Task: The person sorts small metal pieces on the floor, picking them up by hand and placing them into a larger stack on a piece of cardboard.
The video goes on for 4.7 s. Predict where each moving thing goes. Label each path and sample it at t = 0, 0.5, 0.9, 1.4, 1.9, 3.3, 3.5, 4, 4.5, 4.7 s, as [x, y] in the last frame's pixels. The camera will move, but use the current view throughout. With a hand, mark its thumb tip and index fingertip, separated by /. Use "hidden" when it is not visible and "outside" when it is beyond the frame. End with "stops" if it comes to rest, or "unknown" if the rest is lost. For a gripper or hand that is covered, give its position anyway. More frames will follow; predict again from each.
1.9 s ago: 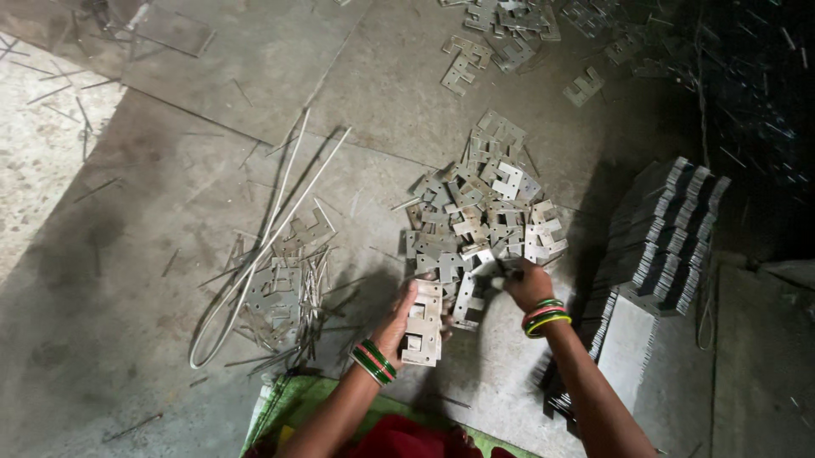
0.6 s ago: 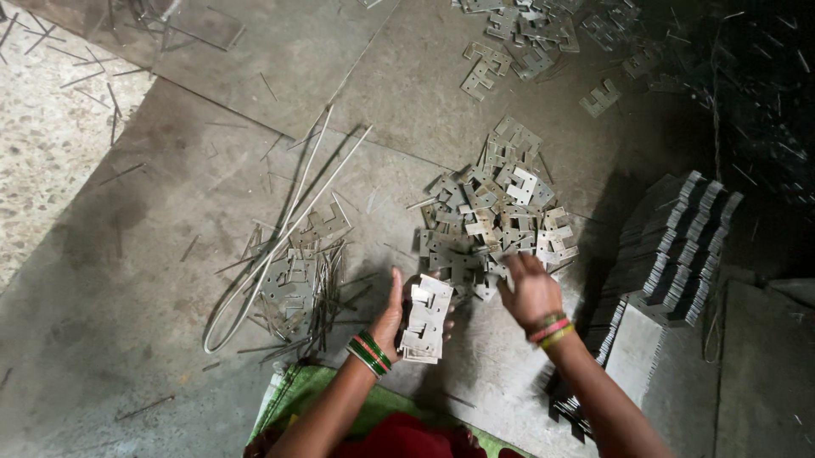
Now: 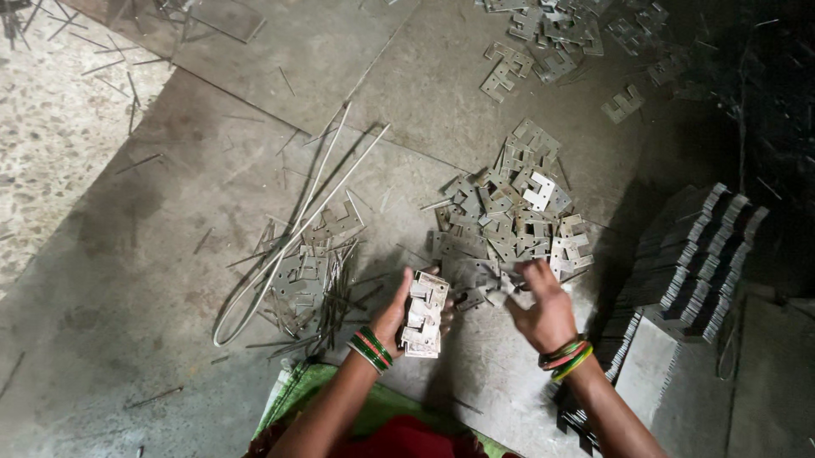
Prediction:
stack of E-shaped metal plates: [425, 314] [418, 312] [421, 311] [415, 318] [422, 316] [430, 326] [431, 327] [430, 324] [435, 330] [431, 331]
left hand: [408, 272]/[440, 273] [416, 288]/[437, 293] [424, 297]/[426, 287] [419, 303]/[434, 302] [424, 294]/[435, 294] [429, 307]/[446, 310] [429, 306]/[441, 300] [433, 316]/[446, 312] [415, 298]/[443, 307] [424, 304]/[446, 312]
right hand: [509, 295]/[511, 272] [490, 301]/[497, 289] [492, 332]/[493, 317] [455, 272]/[461, 242] [501, 320]/[497, 294] [531, 293]/[529, 273] [505, 312]/[502, 293] [506, 320]/[513, 293] [499, 319]/[508, 304] [499, 329]/[519, 311]

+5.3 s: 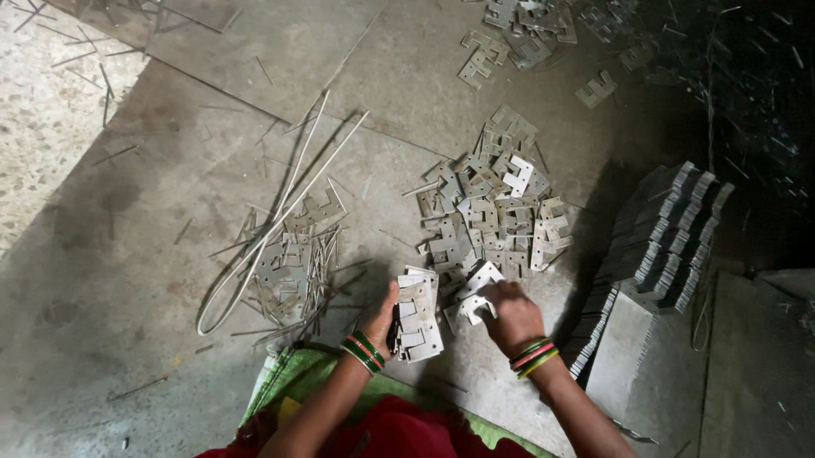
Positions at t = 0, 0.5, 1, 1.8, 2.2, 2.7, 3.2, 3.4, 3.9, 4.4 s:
stack of E-shaped metal plates: [418, 314] [412, 311] [409, 317] [397, 312] [399, 316] [399, 313] [412, 317] [416, 320] stops
left hand: [393, 281]/[427, 292] [405, 290]/[425, 293] [413, 302]/[429, 302] [397, 296]/[416, 298] [387, 283]/[412, 288] [400, 298]/[408, 299] [414, 310]/[420, 307] [415, 304]/[423, 299] [410, 304]/[422, 301] [417, 304]/[430, 294]
right hand: [476, 311]/[475, 290] [496, 321]/[473, 308] [499, 290]/[477, 277] [471, 271]/[474, 258] [454, 278]/[456, 247] [471, 316]/[475, 289] [479, 297]/[481, 285] [453, 323]/[454, 314] [483, 303]/[494, 291] [503, 313]/[503, 302]

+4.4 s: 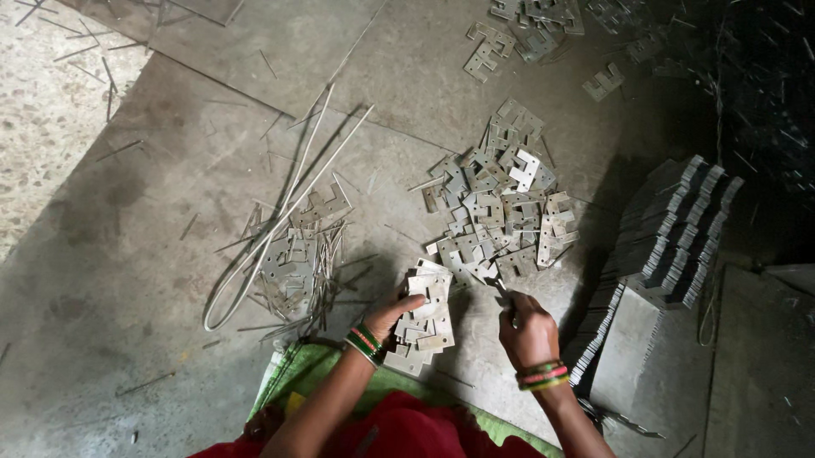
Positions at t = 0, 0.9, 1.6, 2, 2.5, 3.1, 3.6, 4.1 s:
stack of E-shaped metal plates: [422, 318] [501, 345] [500, 343] [499, 337] [500, 345] [502, 338] [640, 306] [669, 302]
left hand: [419, 301]/[432, 291] [486, 366]/[501, 334] [483, 308]/[489, 293] [477, 300]/[488, 290] [480, 320]/[490, 310] [460, 320]/[457, 307] [464, 329]/[464, 326] [471, 321]/[469, 319]
right hand: [505, 309]/[504, 298] [493, 365]/[523, 314] [491, 365]/[528, 324] [489, 365]/[532, 321] [487, 365]/[528, 321] [501, 360]/[519, 333] [632, 334]/[666, 298] [621, 309]/[641, 271]

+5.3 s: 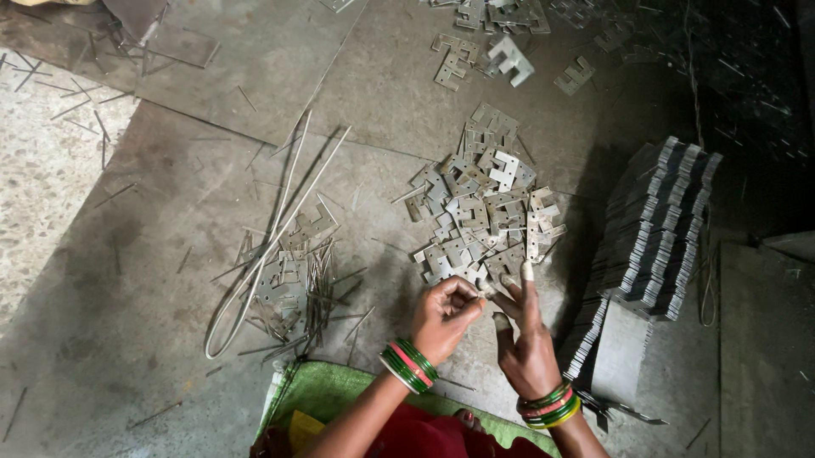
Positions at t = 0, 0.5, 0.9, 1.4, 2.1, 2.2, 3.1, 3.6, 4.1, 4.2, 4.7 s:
left hand: [484, 302]/[475, 303] [482, 315]/[471, 311] [491, 318]/[470, 313] [476, 300]/[480, 304] [463, 294]/[462, 293] [464, 295]/[464, 293] [482, 310]/[484, 297] [490, 317]/[488, 300] [474, 292]/[474, 292] [456, 276]/[455, 276] [414, 268]/[420, 258]
right hand: [500, 321]/[530, 270] [498, 331]/[508, 274] [514, 317]/[551, 262] [492, 328]/[527, 271] [462, 337]/[501, 290] [467, 337]/[504, 290] [504, 320]/[539, 265] [503, 316]/[540, 276] [521, 311]/[569, 275] [555, 307]/[605, 271] [534, 311]/[539, 275]

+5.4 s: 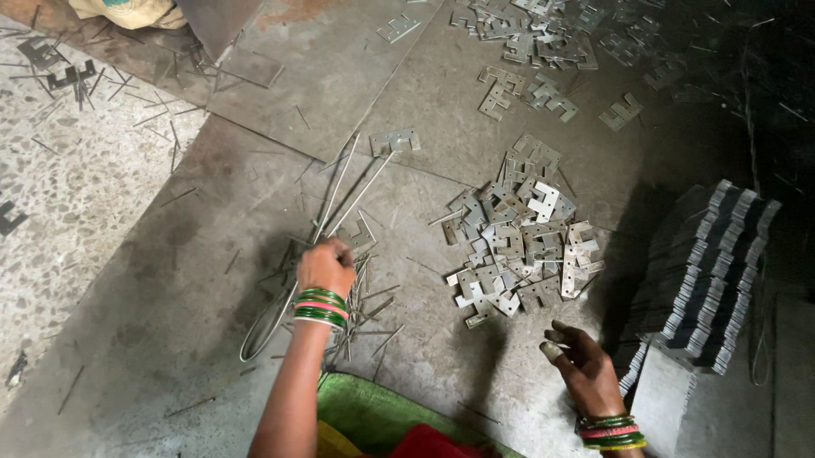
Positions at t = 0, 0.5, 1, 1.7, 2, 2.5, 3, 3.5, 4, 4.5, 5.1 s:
stack of E-shaped metal plates: hidden hidden hidden hidden hidden hidden [435, 275] [440, 292] [437, 293] [437, 293] [445, 301]
grey E-shaped metal plate: [396, 142] [406, 146] [404, 152] [486, 207] [453, 256] [451, 282] hidden hidden hidden hidden hidden
left hand: [348, 251]/[344, 249] [422, 166]/[419, 149] [415, 152]/[410, 134] [484, 206]/[486, 194] [465, 253]/[468, 243] [461, 278]/[462, 266] [449, 279]/[451, 261] [428, 260]/[441, 266] [421, 256]/[454, 274] [415, 258]/[452, 271] [424, 265]/[460, 275]
right hand: [548, 350]/[555, 325] [544, 372]/[550, 351] [555, 327]/[558, 306] [565, 314]/[576, 300] [571, 320]/[571, 308] [539, 298]/[537, 279] [498, 277]/[484, 257] [510, 294]/[507, 286] [477, 304]/[497, 286] [497, 306]/[500, 285] [554, 308]/[539, 280]

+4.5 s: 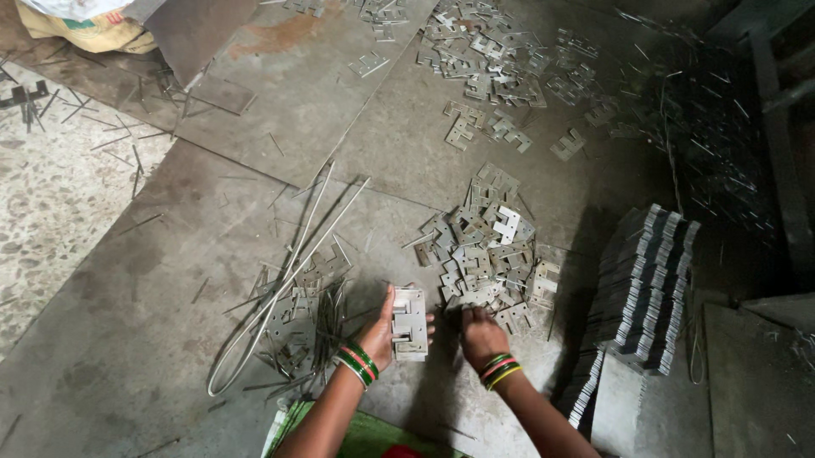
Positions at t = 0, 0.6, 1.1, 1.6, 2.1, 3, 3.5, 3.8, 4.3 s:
stack of E-shaped metal plates: [409, 323] [417, 330] [420, 332] [425, 326] [419, 331] [429, 335] [432, 342] [427, 340] [436, 340]
left hand: [386, 290]/[422, 299] [395, 296]/[430, 303] [410, 303]/[429, 303] [419, 299]/[437, 295] [416, 306]/[436, 313] [418, 301]/[441, 298] [413, 300]/[447, 304] stops
right hand: [466, 330]/[467, 310] [519, 329]/[503, 302] [527, 332]/[517, 321] [526, 270]/[515, 247] [520, 315]/[520, 293] [500, 334]/[508, 311] [517, 325]/[512, 302] [521, 338]/[525, 314] [488, 343]/[500, 331]

